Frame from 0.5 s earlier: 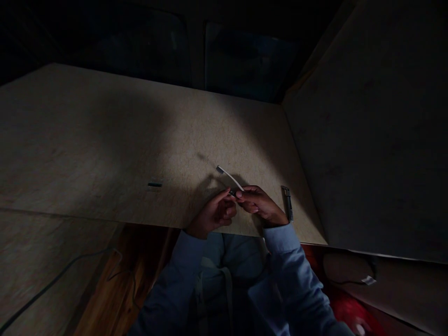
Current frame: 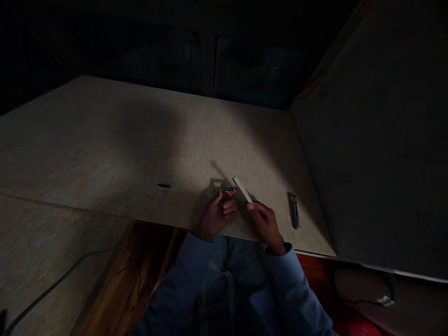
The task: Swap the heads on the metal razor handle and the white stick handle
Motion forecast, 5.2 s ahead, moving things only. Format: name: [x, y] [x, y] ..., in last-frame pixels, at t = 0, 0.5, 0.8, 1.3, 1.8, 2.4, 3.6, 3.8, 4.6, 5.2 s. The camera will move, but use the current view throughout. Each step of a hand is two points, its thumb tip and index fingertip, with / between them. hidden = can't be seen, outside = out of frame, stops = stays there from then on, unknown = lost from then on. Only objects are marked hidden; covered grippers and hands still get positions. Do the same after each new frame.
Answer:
white toothbrush: [251, 202] [243, 207] [249, 210] [249, 211] [244, 212] [251, 211] [246, 212] [245, 213] [248, 215] [244, 217]
left hand: [223, 188]/[234, 193] [224, 190]/[236, 192] [225, 191]/[234, 195] [227, 191]/[232, 198] [228, 192]/[238, 192] [229, 193]/[235, 200] stops
right hand: [248, 204]/[243, 210] [242, 212]/[238, 220] [247, 214]/[244, 222] [247, 214]/[243, 226] [241, 216]/[237, 227] [251, 215]/[247, 226] [246, 217]/[242, 227] [244, 218]/[239, 225] [247, 220]/[244, 229] [245, 222]/[241, 232]

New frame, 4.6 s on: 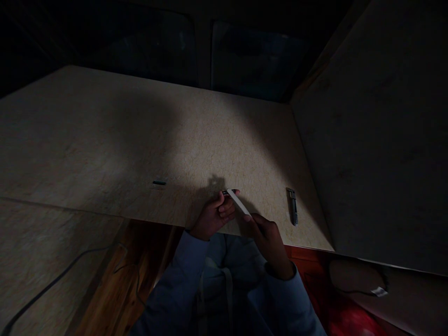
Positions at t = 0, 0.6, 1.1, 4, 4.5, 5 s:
white toothbrush: [246, 212] [242, 215] [254, 209] hidden [280, 205] [278, 203]
dark razor cartridge: [228, 192] [231, 192] [233, 193] [314, 216] stops
left hand: [227, 190]/[238, 194] [228, 192]/[238, 194] [231, 194]/[241, 199] [279, 257]/[283, 253] [232, 204]/[233, 211] [233, 208]/[234, 213]
right hand: [245, 218]/[242, 226] [243, 220]/[239, 230] [254, 215]/[251, 226] unknown

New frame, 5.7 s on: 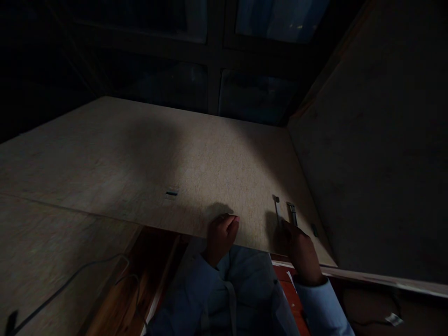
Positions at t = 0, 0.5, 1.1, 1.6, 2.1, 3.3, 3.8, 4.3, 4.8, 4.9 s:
white toothbrush: [279, 218] [296, 220] [305, 222] stops
dark razor cartridge: [171, 193] [171, 193] [171, 193] [171, 193] [171, 193] hidden hidden [308, 226] [313, 226] [315, 226]
clear plastic cartridge tray: [172, 192] [172, 192] [172, 192] [172, 192] [172, 192] [277, 216] [277, 216] [277, 205] [281, 210] [281, 210]
left hand: [237, 219]/[239, 225] [238, 219]/[240, 222] [239, 220]/[239, 224] [202, 206]/[203, 203] [181, 198]/[176, 183] [272, 225]/[280, 206] [275, 224]/[278, 204] [284, 219]/[285, 202] [299, 214]/[292, 208] [300, 221]/[293, 222]
right hand: [281, 229]/[278, 231] [292, 227]/[288, 230] [306, 232]/[299, 232] [311, 235]/[306, 232] [306, 238]/[302, 234] [276, 224]/[269, 224] [281, 222]/[276, 221] [315, 229]/[311, 227] [319, 230]/[316, 230] [322, 231]/[319, 232]

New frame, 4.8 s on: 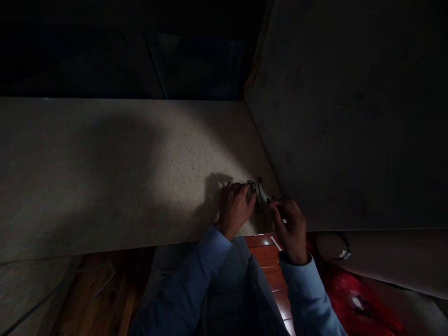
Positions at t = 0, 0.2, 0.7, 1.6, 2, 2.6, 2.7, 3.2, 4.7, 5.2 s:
metal razor handle: [253, 193] [253, 191] [257, 194] [189, 207] [169, 199] [168, 203] [168, 203] [175, 205] [181, 206] [182, 215]
dark razor cartridge: [270, 202] [272, 201] [273, 206] [231, 203] [205, 201] [201, 208] [202, 209] [202, 209] [205, 195] [209, 198]
left hand: [254, 194]/[249, 189] [257, 200]/[252, 202] [257, 204]/[255, 207] [192, 214]/[198, 213] [180, 202]/[183, 201] [183, 201]/[188, 205] [185, 203]/[190, 208] [189, 208]/[194, 208] [181, 203]/[191, 198] [178, 205]/[193, 211]
right hand: [271, 207]/[270, 207] [273, 207]/[272, 208] [276, 212]/[273, 213] [228, 209]/[229, 212] [194, 203]/[198, 205] [187, 218]/[189, 202] [188, 222]/[189, 202] [186, 226]/[188, 204] [191, 206]/[195, 189] [197, 210]/[200, 191]

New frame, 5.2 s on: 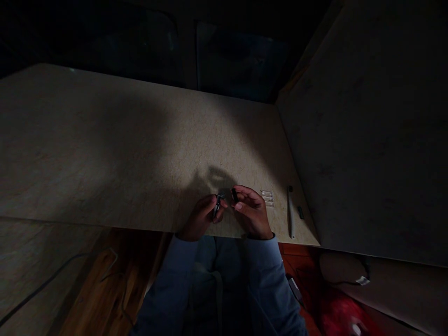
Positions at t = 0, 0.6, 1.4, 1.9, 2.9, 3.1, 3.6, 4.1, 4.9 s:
metal razor handle: [216, 207] [223, 210] [225, 209] [227, 208] [229, 206] [230, 204] [229, 204] [233, 210] [290, 216]
dark razor cartridge: [234, 196] [233, 198] [234, 200] [237, 201] [240, 199] [239, 197] [239, 197] [244, 202] [283, 197]
left hand: [215, 197]/[225, 206] [223, 204]/[225, 214] [225, 207]/[226, 215] [229, 208]/[227, 217] [230, 205]/[227, 216] [230, 204]/[227, 216] [228, 201]/[227, 214] [232, 208]/[234, 216] [296, 219]/[290, 216]
right hand: [234, 206]/[236, 188] [236, 209]/[233, 190] [239, 211]/[232, 193] [238, 212]/[233, 194] [242, 209]/[237, 192] [242, 206]/[237, 190] [242, 206]/[238, 189] [247, 212]/[243, 194] [288, 233]/[282, 226]

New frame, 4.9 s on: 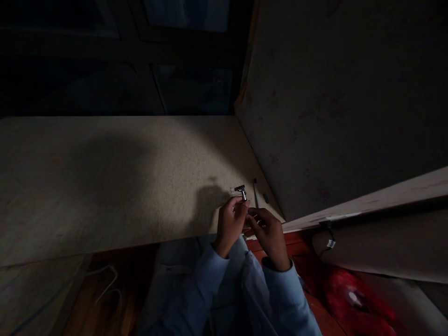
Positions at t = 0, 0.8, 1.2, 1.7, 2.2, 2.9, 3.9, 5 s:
metal razor handle: [245, 201] [248, 192] [248, 196] stops
dark razor cartridge: [266, 198] [266, 198] [266, 198] [266, 198] [266, 198] [266, 197] [266, 196] [255, 198]
left hand: [250, 202]/[248, 201] [235, 201]/[232, 183] [235, 201]/[232, 184] [234, 201]/[232, 186] [233, 201]/[231, 187] [232, 201]/[232, 188] [232, 201]/[233, 189] [165, 205]/[168, 201]
right hand: [247, 215]/[246, 211] [249, 199]/[249, 204] [266, 202]/[263, 204] [260, 210]/[260, 212] [264, 211]/[261, 209] [268, 202]/[262, 193] [269, 199]/[263, 199] [195, 204]/[199, 213]

